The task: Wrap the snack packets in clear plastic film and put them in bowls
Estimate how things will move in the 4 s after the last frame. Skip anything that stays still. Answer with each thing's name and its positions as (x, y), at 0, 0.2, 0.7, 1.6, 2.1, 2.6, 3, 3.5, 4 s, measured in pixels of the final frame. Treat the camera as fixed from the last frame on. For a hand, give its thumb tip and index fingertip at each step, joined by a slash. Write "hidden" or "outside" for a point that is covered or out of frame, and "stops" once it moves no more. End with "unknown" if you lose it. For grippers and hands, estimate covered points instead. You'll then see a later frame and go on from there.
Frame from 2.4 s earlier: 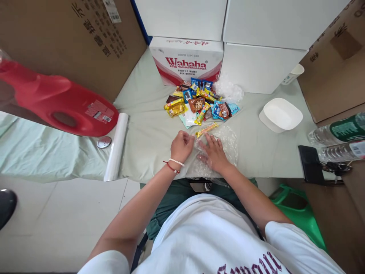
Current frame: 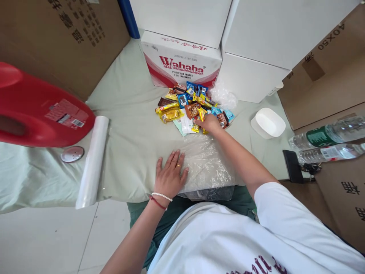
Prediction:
yellow and orange snack bar: (204, 126) (205, 123) (204, 104) (209, 140) (205, 160) (205, 162) (208, 160) (200, 162) (200, 162)
yellow snack bar: (201, 116) (202, 116) (202, 101) (208, 138) (203, 151) (205, 152) (207, 156) (199, 158) (199, 158)
right hand: (194, 124)/(202, 124) (199, 122)/(204, 122) (204, 109)/(205, 103) (218, 144)/(215, 138) (208, 164)/(202, 148) (208, 157)/(207, 150) (214, 166)/(212, 156) (207, 167)/(201, 155) (205, 166)/(202, 153)

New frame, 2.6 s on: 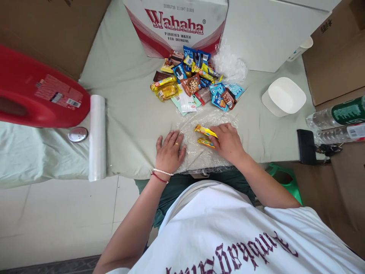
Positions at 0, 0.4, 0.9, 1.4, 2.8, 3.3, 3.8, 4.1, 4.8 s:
clear plastic film sheet: (208, 143) (208, 143) (208, 143) (208, 143) (206, 134) (207, 134) (207, 132) (205, 135) (213, 133)
yellow and orange snack bar: (206, 142) (210, 140) (201, 142) (201, 142) (208, 140) (208, 140) (211, 140) (205, 133) (208, 134)
yellow snack bar: (206, 132) (209, 136) (200, 138) (200, 138) (208, 136) (208, 136) (211, 136) (203, 131) (208, 130)
left hand: (184, 146)/(184, 135) (184, 146)/(185, 134) (185, 146)/(184, 133) (185, 145)/(183, 131) (179, 129)/(179, 130) (164, 135)/(158, 127) (203, 137)/(208, 131) (186, 141)/(192, 137) (201, 135)/(206, 129)
right hand: (209, 137)/(208, 130) (216, 146)/(214, 136) (208, 147)/(202, 135) (206, 146)/(203, 133) (230, 135)/(226, 133) (204, 120)/(201, 119) (202, 109)/(202, 114) (199, 144)/(190, 139) (201, 143)/(194, 141)

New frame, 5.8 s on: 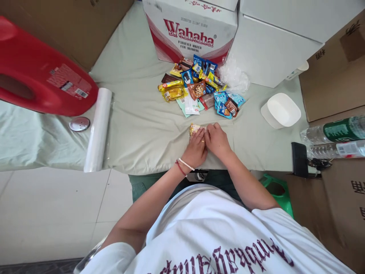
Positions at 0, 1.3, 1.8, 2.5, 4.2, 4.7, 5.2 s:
clear plastic film sheet: (197, 131) (200, 134) (204, 131) (202, 134) (286, 109) (274, 105) (279, 109)
yellow and orange snack bar: (197, 132) (199, 136) (204, 132) (202, 135) (284, 110) (273, 106) (279, 111)
yellow snack bar: (196, 129) (200, 130) (205, 129) (202, 130) (289, 108) (275, 103) (280, 107)
left hand: (205, 148)/(210, 132) (191, 146)/(189, 137) (193, 141)/(193, 137) (198, 136)/(193, 131) (177, 150)/(177, 147) (179, 152)/(182, 150) (177, 153)/(179, 151)
right hand: (207, 130)/(205, 132) (208, 136)/(202, 134) (201, 138)/(198, 135) (209, 137)/(205, 130) (286, 101)/(285, 105) (280, 100)/(278, 96) (246, 94)/(245, 96)

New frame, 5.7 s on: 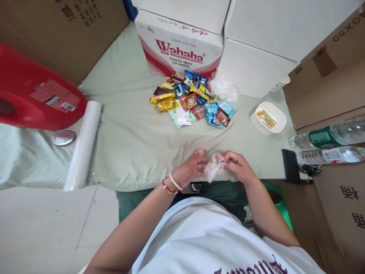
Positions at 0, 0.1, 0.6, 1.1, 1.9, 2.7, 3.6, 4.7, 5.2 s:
clear plastic film sheet: (215, 167) (210, 168) (202, 163) (205, 161) (209, 160) (200, 154) (200, 158) (206, 146) (205, 145)
left hand: (205, 151)/(208, 152) (216, 167)/(213, 156) (187, 152)/(181, 156) (200, 165)/(198, 161) (198, 161)/(192, 162) (174, 146)/(168, 147) (198, 148)/(198, 151) (192, 158)/(201, 156) (173, 149)/(174, 158)
right hand: (223, 165)/(226, 166) (218, 168)/(221, 167) (223, 160)/(222, 160) (208, 152)/(208, 155) (215, 150)/(217, 153) (227, 156)/(222, 159) (205, 150)/(206, 151) (220, 136)/(221, 142) (226, 139)/(227, 145)

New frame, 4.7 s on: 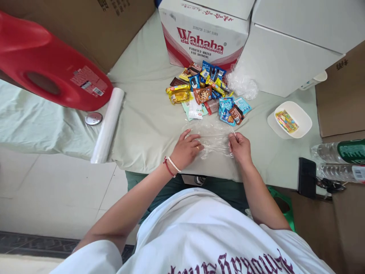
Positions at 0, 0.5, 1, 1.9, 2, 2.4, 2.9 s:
clear plastic film sheet: (214, 142) (214, 141) (216, 146) (208, 145) (206, 144) (209, 145) (206, 143)
left hand: (198, 152)/(207, 152) (181, 141)/(181, 149) (202, 148)/(198, 148) (166, 140)/(165, 143) (163, 138)/(163, 140) (189, 134)/(183, 133) (178, 127)/(177, 132)
right hand: (229, 134)/(230, 140) (236, 138)/(236, 144) (238, 141)/(236, 147) (234, 138)/(232, 146) (233, 139)/(231, 147) (233, 141)/(231, 147) (232, 142)/(230, 149)

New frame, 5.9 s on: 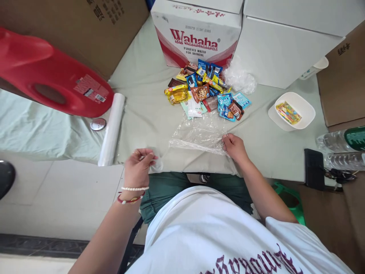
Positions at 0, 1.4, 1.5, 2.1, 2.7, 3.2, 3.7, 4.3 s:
clear plastic film sheet: (201, 137) (204, 144) (203, 143) (203, 146) stops
brown nut snack packet: (200, 93) (200, 93) (200, 93) (200, 93) (198, 93) (193, 127) (193, 141) (193, 141)
dark brown snack packet: (236, 110) (236, 110) (236, 110) (236, 110) (236, 110) (236, 110) (236, 110) (195, 141)
left hand: (155, 151)/(150, 152) (192, 135)/(199, 133) (195, 141)/(199, 132) (188, 142)/(190, 126) (189, 142)/(186, 123) (189, 142)/(186, 123) (189, 141)/(185, 123) (186, 139)/(186, 124)
right hand: (223, 135)/(223, 143) (193, 175)/(189, 175) (190, 184)/(187, 185) (224, 140)/(225, 127) (203, 94)/(197, 84) (201, 131)/(193, 120) (233, 113)/(237, 102) (199, 145)/(191, 137)

